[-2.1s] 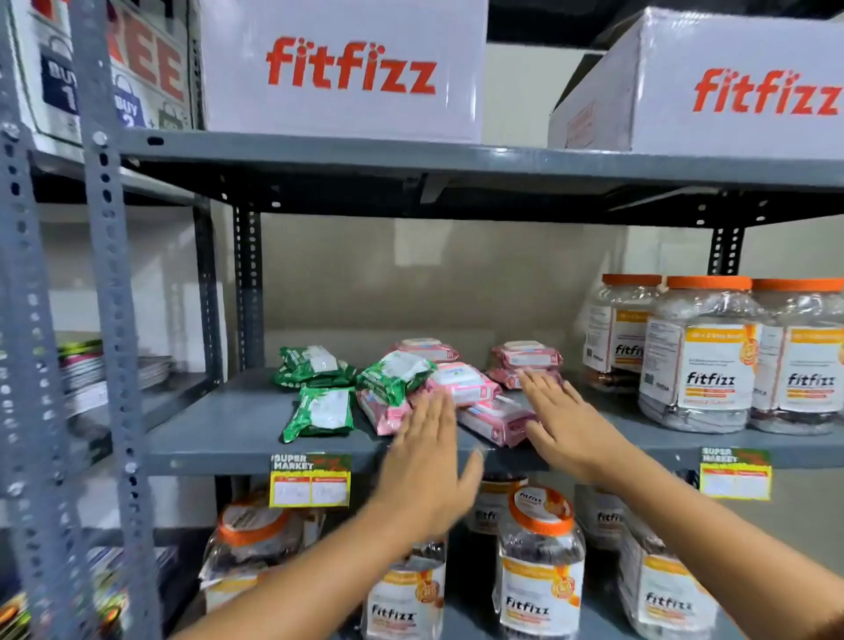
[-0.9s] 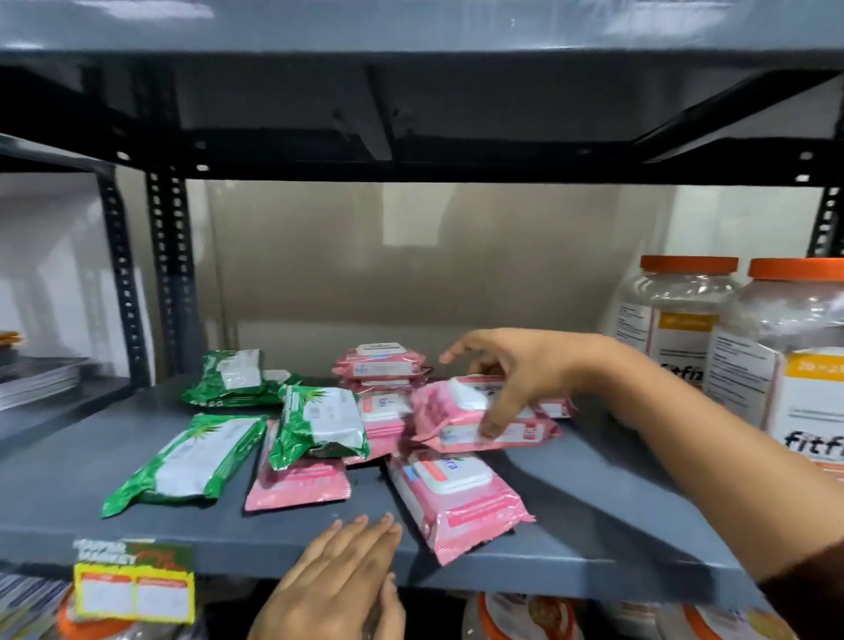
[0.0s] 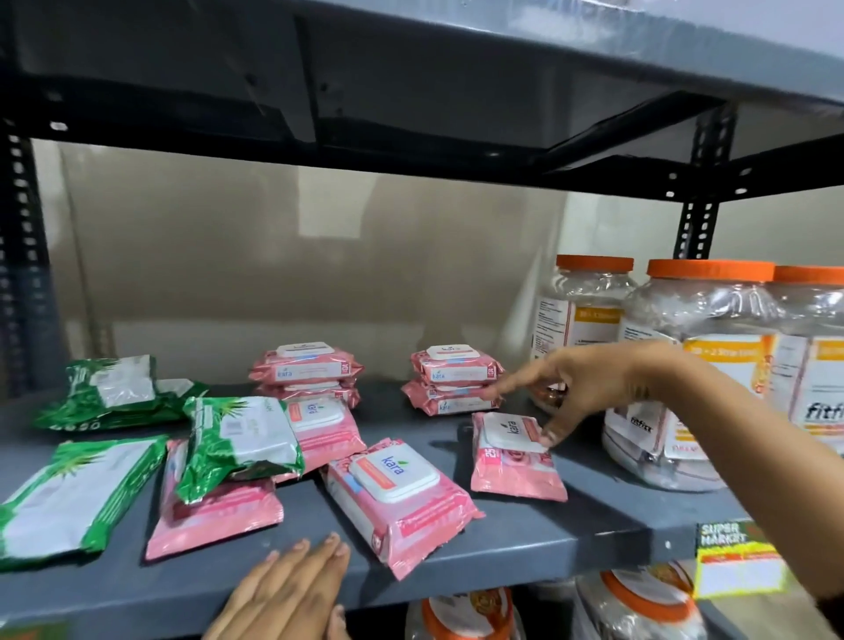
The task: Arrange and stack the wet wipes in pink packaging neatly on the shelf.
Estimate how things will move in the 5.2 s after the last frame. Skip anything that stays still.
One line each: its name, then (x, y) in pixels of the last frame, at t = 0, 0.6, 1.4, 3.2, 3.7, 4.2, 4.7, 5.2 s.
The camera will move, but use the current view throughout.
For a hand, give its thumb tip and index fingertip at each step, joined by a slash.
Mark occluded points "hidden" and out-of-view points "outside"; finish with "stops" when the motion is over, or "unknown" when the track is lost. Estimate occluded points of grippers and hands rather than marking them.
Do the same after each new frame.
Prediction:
pink wet wipes pack: (516, 455) (504, 446) (511, 454) (511, 454) (511, 454) (511, 454) (516, 459) (482, 468)
pink wet wipes pack: (400, 500) (400, 500) (409, 511) (490, 414) (508, 414) (503, 410) (510, 413) (496, 419)
green wet wipes pack: (241, 441) (241, 441) (241, 441) (241, 441) (241, 441) (241, 441) (241, 441) (176, 464)
left hand: (354, 582)/(348, 564) (332, 593)/(344, 625) (325, 622)/(352, 572) unknown
right hand: (547, 448)/(486, 407) (475, 445)/(494, 409) (421, 505)/(371, 465) (507, 416)/(478, 386) (474, 402)/(505, 381) (468, 388)/(493, 376) (533, 392)/(523, 398) (488, 345)/(484, 330)

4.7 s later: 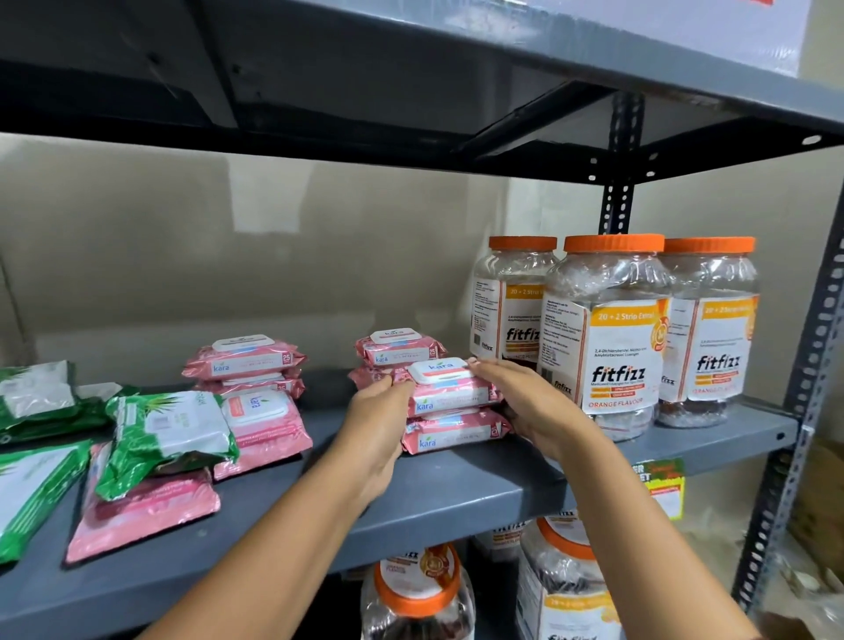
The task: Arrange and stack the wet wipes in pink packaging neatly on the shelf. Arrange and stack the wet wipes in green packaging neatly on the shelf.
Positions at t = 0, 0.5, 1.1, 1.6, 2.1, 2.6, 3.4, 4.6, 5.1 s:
pink wet wipes pack: (446, 387) (426, 391) stops
pink wet wipes pack: (264, 426) (264, 426) (251, 438) (241, 443) (132, 470) (204, 451) (242, 445) (240, 461) (240, 461)
pink wet wipes pack: (142, 508) (142, 508) (142, 508) (142, 508) (142, 508) (142, 508) (142, 508) (142, 508) outside
green wet wipes pack: (167, 437) (91, 467) outside outside outside outside outside outside outside
left hand: (413, 392)/(431, 381) (280, 393)/(245, 352) (41, 496)/(111, 441) (139, 395)/(152, 435) (87, 360)/(118, 391) (93, 379)/(207, 410) (186, 464)/(211, 440) outside outside
right hand: (467, 366)/(460, 373) (411, 321)/(411, 308) (249, 432)/(250, 412) (247, 359)/(265, 396) (269, 397)/(258, 408) (259, 348)/(226, 425) (272, 424)/(253, 418) outside outside/(6, 481)

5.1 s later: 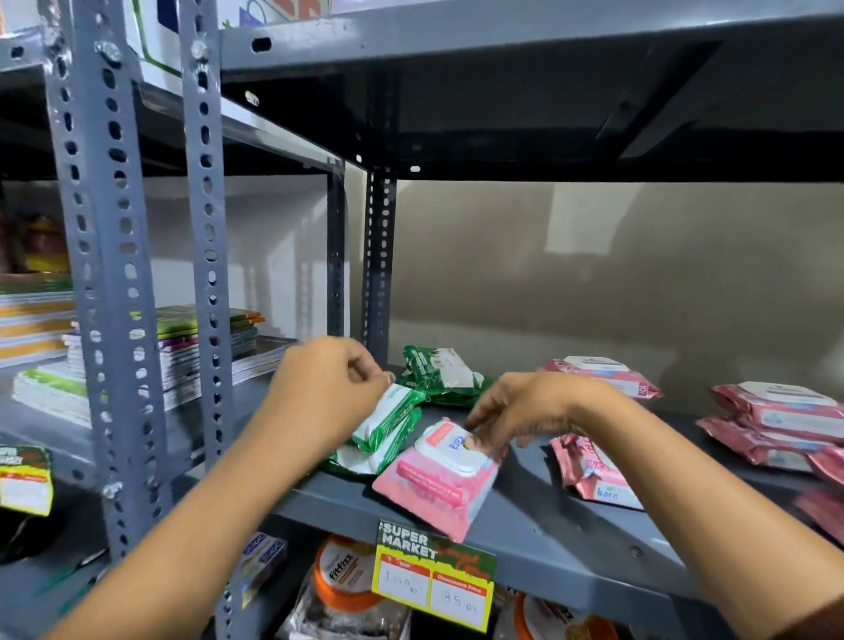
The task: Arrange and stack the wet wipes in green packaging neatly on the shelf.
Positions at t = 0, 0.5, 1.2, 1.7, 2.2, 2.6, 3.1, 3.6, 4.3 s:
pink wet wipes pack: (442, 475) (479, 463) (651, 428) (647, 430) (658, 427) (656, 435) (668, 452) (640, 438) (640, 438)
green wet wipes pack: (378, 416) (365, 411) (365, 411) (365, 411) (365, 411) (365, 411) (365, 411) (381, 406) (550, 498)
left hand: (397, 383)/(384, 396) (427, 478)/(434, 497) (589, 436)/(541, 426) (619, 399)/(600, 403) (647, 452)/(639, 428) (613, 427)/(631, 430) (628, 439)/(638, 452) (416, 413)/(351, 397) (526, 439)/(503, 464)
right hand: (467, 449)/(463, 436) (526, 378)/(506, 421) (736, 344)/(686, 395) (824, 383)/(726, 412) (741, 375)/(661, 408) (693, 429)/(671, 417) (716, 442)/(695, 424) (641, 404)/(631, 347) (652, 554)/(573, 535)

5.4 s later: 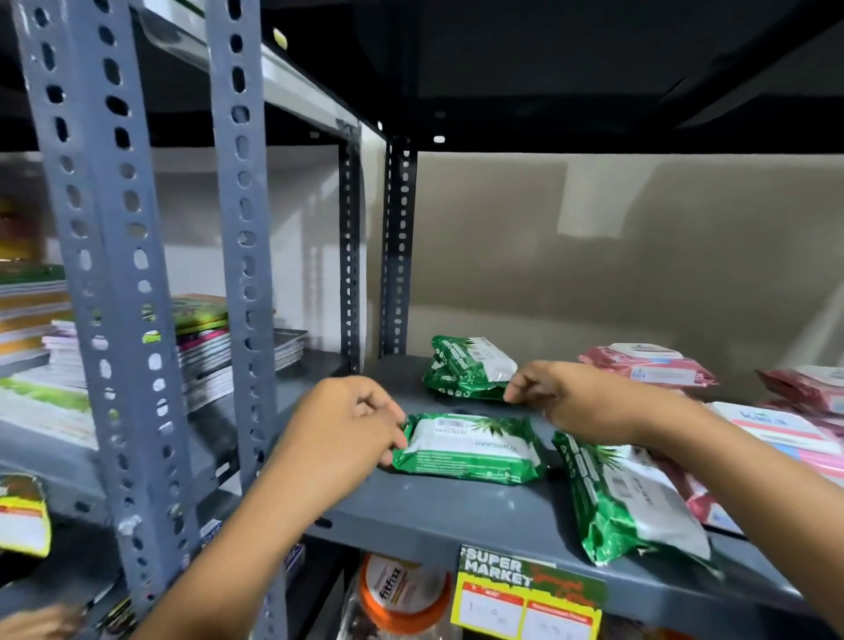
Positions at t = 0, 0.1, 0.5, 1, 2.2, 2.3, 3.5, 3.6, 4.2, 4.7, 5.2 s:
green wet wipes pack: (630, 499) (630, 499) (630, 499) (630, 499) (600, 462) (567, 419) (491, 448) (475, 453) (473, 429) (483, 421) (486, 432)
green wet wipes pack: (468, 447) (472, 447) (470, 456) (480, 450) (486, 470) stops
left hand: (389, 420)/(407, 422) (405, 435)/(414, 445) (431, 398)/(439, 412) (429, 394)/(430, 431) (544, 446)/(548, 462) (496, 395)/(504, 392) (446, 410)/(460, 380) (465, 402)/(465, 383) (517, 462)/(444, 365) (455, 402)/(451, 396) (452, 415)/(465, 412)
right hand: (559, 413)/(510, 404) (562, 416)/(507, 410) (530, 448)/(497, 428) (540, 426)/(509, 414) (617, 403)/(577, 384) (589, 369)/(570, 349) (543, 431)/(529, 398) (529, 436)/(517, 408) (510, 401)/(518, 417) (522, 396)/(508, 405) (526, 410)/(514, 400)

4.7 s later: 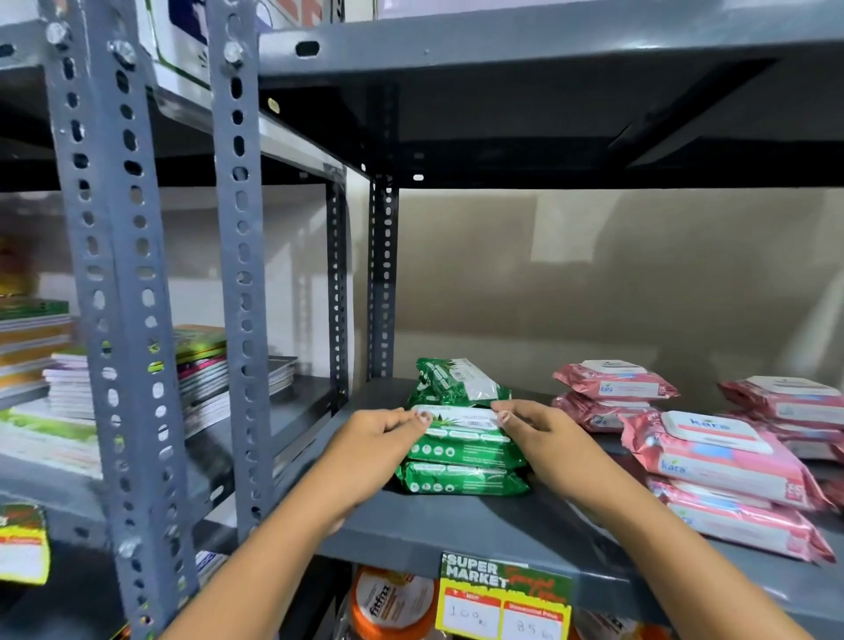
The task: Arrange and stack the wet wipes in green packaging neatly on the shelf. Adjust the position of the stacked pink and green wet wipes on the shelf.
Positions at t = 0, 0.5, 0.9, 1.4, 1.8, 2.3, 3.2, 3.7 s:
pink wet wipes pack: (738, 520) (738, 520) (738, 520) (738, 520) (738, 520) (738, 520) (738, 520) (726, 505)
pink wet wipes pack: (723, 455) (723, 455) (723, 455) (723, 455) (723, 455) (723, 455) (723, 455) (701, 445)
left hand: (436, 420)/(434, 416) (434, 433)/(446, 430) (443, 265)/(432, 288) (438, 362)/(431, 365) (426, 365)/(434, 377) (422, 335)/(402, 346) (597, 375)/(558, 332) (654, 434)/(668, 424)
right hand: (498, 413)/(486, 422) (501, 425)/(492, 417) (485, 351)/(488, 357) (458, 395)/(461, 372) (500, 379)/(467, 365) (494, 341)/(501, 355) (809, 395)/(797, 367) (735, 441)/(704, 428)

